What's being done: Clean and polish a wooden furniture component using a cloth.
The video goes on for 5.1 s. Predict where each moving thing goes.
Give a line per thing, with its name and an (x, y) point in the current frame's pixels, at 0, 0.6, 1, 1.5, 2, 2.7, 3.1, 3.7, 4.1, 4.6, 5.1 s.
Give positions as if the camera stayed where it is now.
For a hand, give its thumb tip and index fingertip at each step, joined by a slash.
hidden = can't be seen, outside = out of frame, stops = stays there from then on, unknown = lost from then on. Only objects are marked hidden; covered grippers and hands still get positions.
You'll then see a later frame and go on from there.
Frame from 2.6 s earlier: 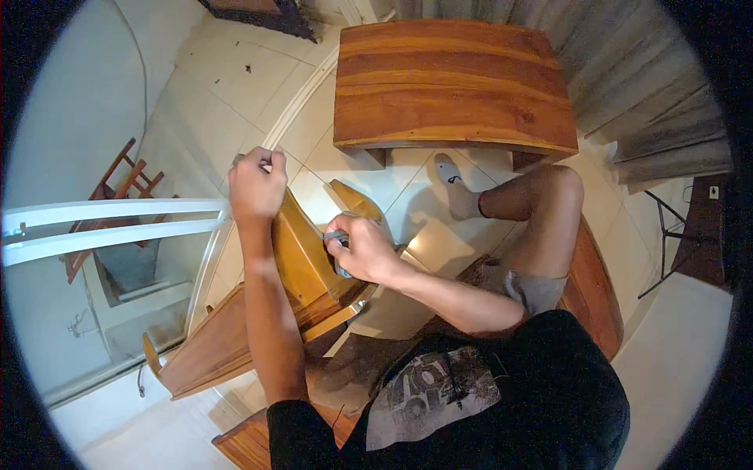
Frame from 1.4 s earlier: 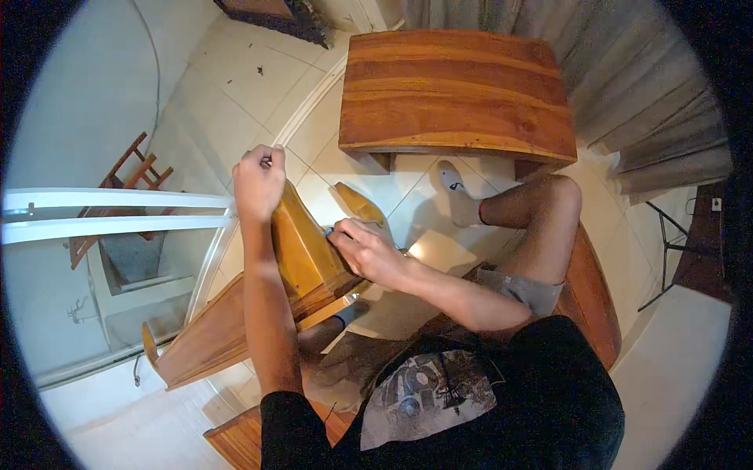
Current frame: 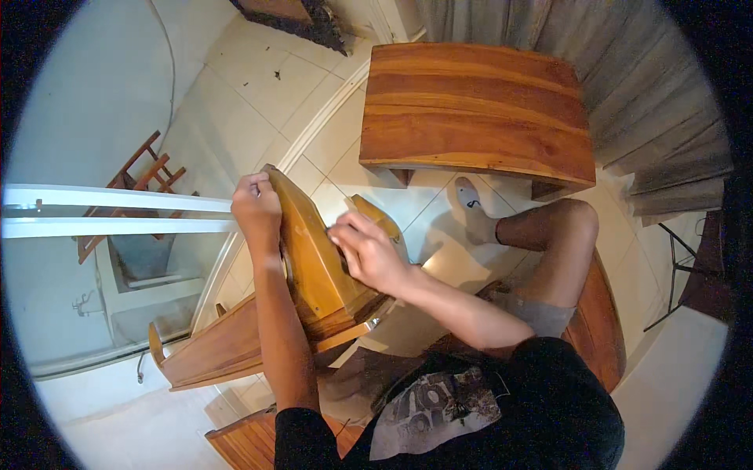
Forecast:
blue cloth: (334, 239) (285, 172) (337, 219) (305, 184) (333, 231) (326, 186) (308, 220) (328, 240) (349, 265) (357, 275) (373, 264)
right hand: (341, 243)/(334, 236) (283, 172)/(279, 169) (326, 222)/(325, 219) (294, 186)/(292, 177) (341, 244)/(331, 231) (323, 188)/(320, 181) (314, 248)/(306, 211) (333, 269)/(329, 226) (341, 292)/(341, 251) (355, 274)/(366, 260) (361, 262)/(370, 269)

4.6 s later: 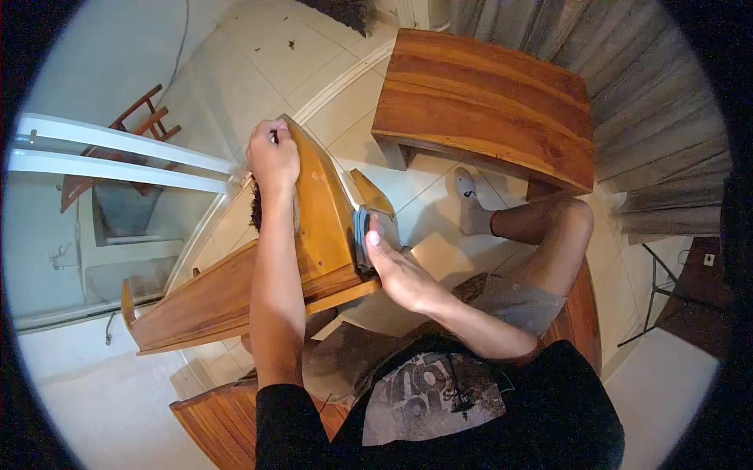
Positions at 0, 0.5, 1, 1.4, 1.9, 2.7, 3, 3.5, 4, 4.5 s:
blue cloth: (364, 235) (378, 228) (381, 229) (372, 240) (365, 240) (362, 237) (376, 243) (372, 235) (374, 230) (376, 229)
right hand: (367, 230)/(371, 224) (370, 222)/(371, 236) (366, 228)/(366, 239) (368, 239)/(375, 226) (362, 235)/(357, 218) (361, 241)/(353, 220) (370, 236)/(370, 220) (372, 222)/(369, 214) stops

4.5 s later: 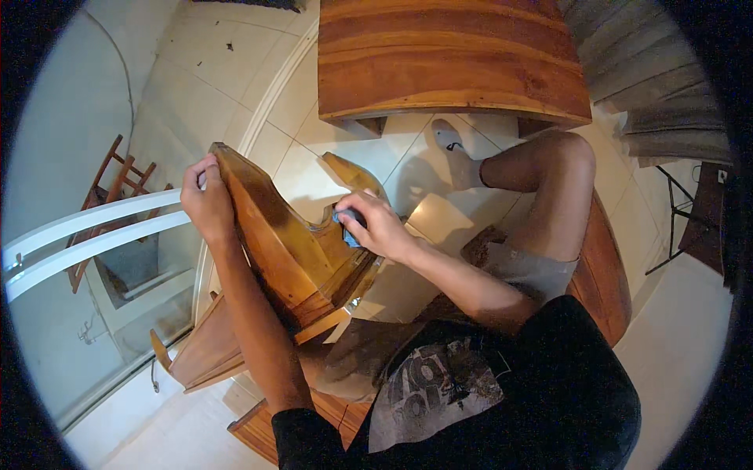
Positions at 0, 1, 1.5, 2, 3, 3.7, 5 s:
blue cloth: (349, 227) (349, 227) (347, 224) (345, 235) (336, 250) (331, 247) (327, 253)
right hand: (342, 216)/(339, 210) (343, 220)/(340, 212) (340, 213)/(340, 207) (340, 220)/(338, 214) (330, 230)/(329, 225) (320, 232)/(321, 226) (315, 232)/(313, 227)

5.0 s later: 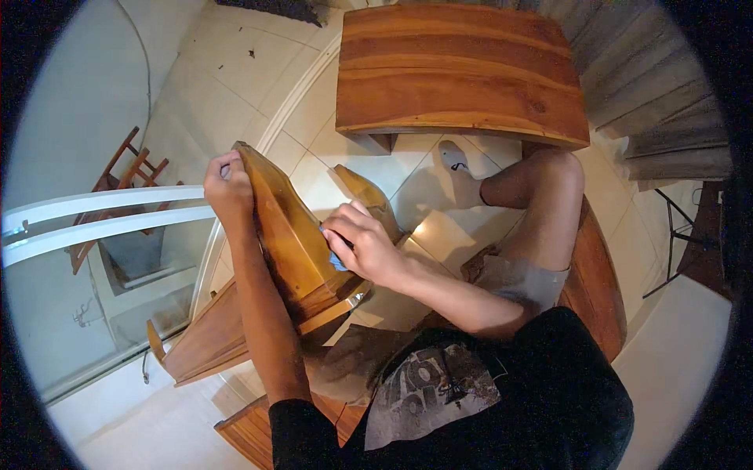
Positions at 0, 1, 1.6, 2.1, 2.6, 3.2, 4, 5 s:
blue cloth: (335, 253) (358, 254) (363, 238) (368, 237) (376, 229) (374, 239) (390, 230) (374, 213)
right hand: (326, 232)/(324, 227) (355, 256)/(351, 235) (349, 251)/(357, 240) (343, 243)/(356, 242) (357, 220)/(364, 236) (367, 235)/(372, 234) (385, 232)/(384, 227) (370, 231)/(366, 212)

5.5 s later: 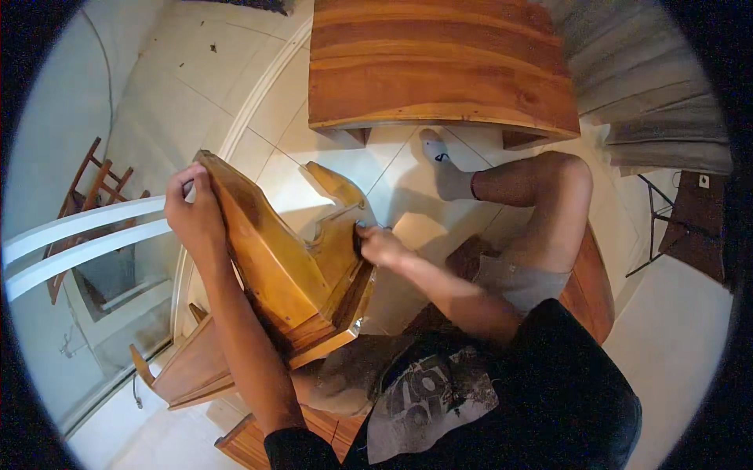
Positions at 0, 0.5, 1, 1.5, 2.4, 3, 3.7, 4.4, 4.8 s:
blue cloth: (360, 233) (382, 228) (384, 230) (369, 253) (322, 263) (297, 309) (270, 310) (272, 323) (292, 311)
left hand: (199, 169)/(199, 170) (203, 169)/(202, 170) (204, 164)/(206, 167) (209, 164)/(211, 163) (199, 224)/(199, 211) (209, 336)/(191, 328) (195, 350)/(180, 342) (204, 388)/(187, 390) (189, 384)/(184, 384)
right hand: (356, 238)/(354, 228) (373, 231)/(374, 232) (379, 233)/(380, 233) (381, 258)/(383, 255) (341, 279)/(309, 250) (321, 327)/(300, 304) (294, 330)/(264, 309) (274, 337)/(267, 319) (302, 330)/(298, 304)

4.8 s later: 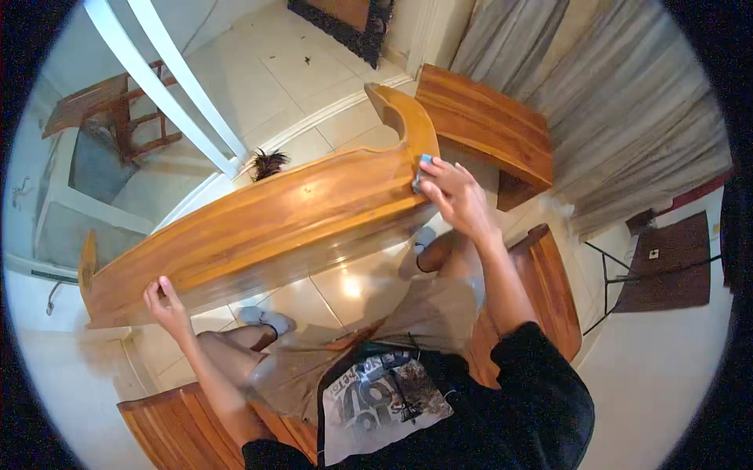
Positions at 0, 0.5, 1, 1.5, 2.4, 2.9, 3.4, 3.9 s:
blue cloth: (424, 173) (372, 186) (353, 196) (392, 186) (344, 170) (394, 161) (393, 161) (384, 160)
left hand: (171, 276)/(161, 276) (222, 201)/(214, 204) (221, 199)/(211, 211) (223, 203)/(212, 212) stops
right hand: (425, 187)/(425, 174) (374, 211)/(371, 192) (353, 213)/(354, 205) (393, 197)/(395, 191) (346, 184)/(352, 163) (400, 164)/(399, 146) (398, 166)/(406, 146) (372, 169)/(401, 146)

